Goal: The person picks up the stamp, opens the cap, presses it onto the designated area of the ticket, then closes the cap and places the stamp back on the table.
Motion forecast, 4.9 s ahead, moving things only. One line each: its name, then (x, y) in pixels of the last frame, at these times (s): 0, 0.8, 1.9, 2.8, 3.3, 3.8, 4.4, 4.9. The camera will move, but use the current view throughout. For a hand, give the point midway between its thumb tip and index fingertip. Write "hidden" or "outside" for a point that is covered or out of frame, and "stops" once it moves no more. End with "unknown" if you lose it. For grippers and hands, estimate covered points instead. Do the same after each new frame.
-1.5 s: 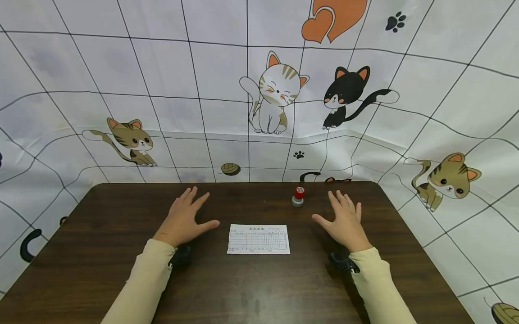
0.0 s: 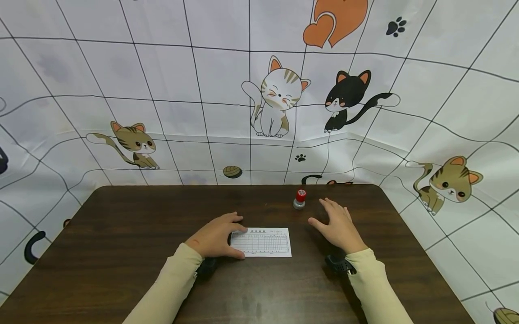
white paper ticket: (260, 242) (258, 231) stops
left hand: (244, 242) (243, 231) (243, 228) stops

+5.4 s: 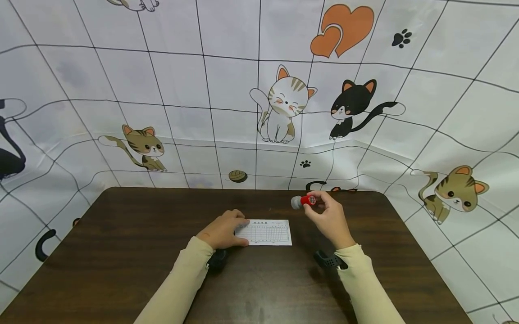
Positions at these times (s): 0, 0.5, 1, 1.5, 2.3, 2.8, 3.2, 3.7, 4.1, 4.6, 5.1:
red and gray stamp: (306, 201) (303, 204) (298, 206) (290, 210) (277, 215) stops
round gray stamp cap: (295, 202) (291, 203) (287, 205) (278, 209) (264, 215) (261, 216) stops
left hand: (247, 231) (247, 231) (248, 232) (248, 234) (263, 216) stops
right hand: (303, 200) (300, 203) (297, 207) (288, 213) (275, 217) (271, 218) stops

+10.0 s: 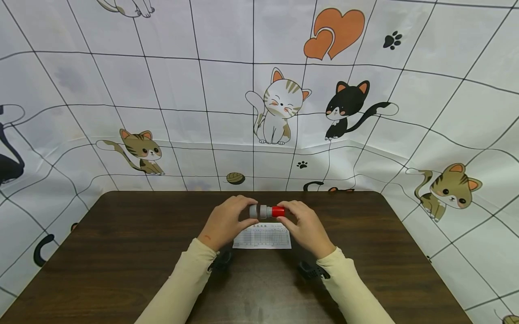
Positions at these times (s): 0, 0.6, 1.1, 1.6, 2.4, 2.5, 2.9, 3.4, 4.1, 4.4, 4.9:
red and gray stamp: (274, 212) (277, 210) (280, 208) (281, 209) (283, 209) (283, 209) (285, 209) stops
round gray stamp cap: (253, 212) (249, 208) (247, 207) (246, 207) (241, 204) (240, 204) (232, 203) (220, 205) (211, 210) stops
left hand: (255, 212) (250, 209) (248, 209) (247, 207) (241, 205) (240, 205) (233, 204) (219, 205) (210, 210) stops
right hand: (274, 214) (277, 212) (280, 211) (281, 211) (283, 211) (283, 211) (284, 211) stops

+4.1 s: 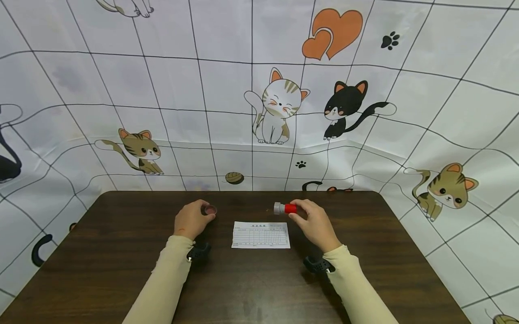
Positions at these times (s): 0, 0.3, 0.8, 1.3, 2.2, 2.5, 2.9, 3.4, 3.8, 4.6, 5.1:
red and gray stamp: (286, 209) (286, 209) (286, 209) (288, 209) (293, 205) (293, 205) (294, 205) (293, 205) (290, 206) (279, 216) (274, 223)
left hand: (209, 210) (208, 210) (207, 210) (206, 210) (238, 223) (239, 229) (240, 234) stops
right hand: (286, 211) (286, 211) (287, 211) (288, 210) (293, 206) (294, 206) (294, 206) (293, 207) (290, 208) (279, 215) (273, 218)

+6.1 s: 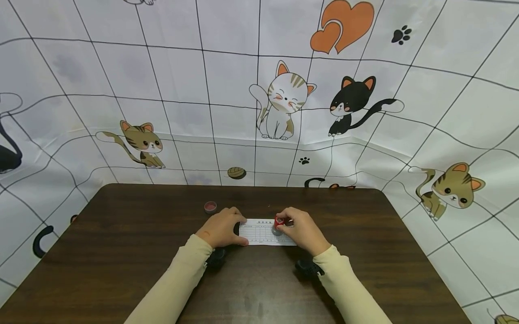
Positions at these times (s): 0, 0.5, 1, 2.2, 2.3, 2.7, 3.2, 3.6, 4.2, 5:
red and gray stamp: (278, 225) (278, 225) (279, 224) (278, 225) (279, 225) (278, 225) (288, 210) (295, 206) (303, 203) (301, 203)
right hand: (273, 224) (273, 224) (273, 224) (273, 226) (273, 225) (273, 225) (285, 206) (295, 202) (303, 202) (301, 201)

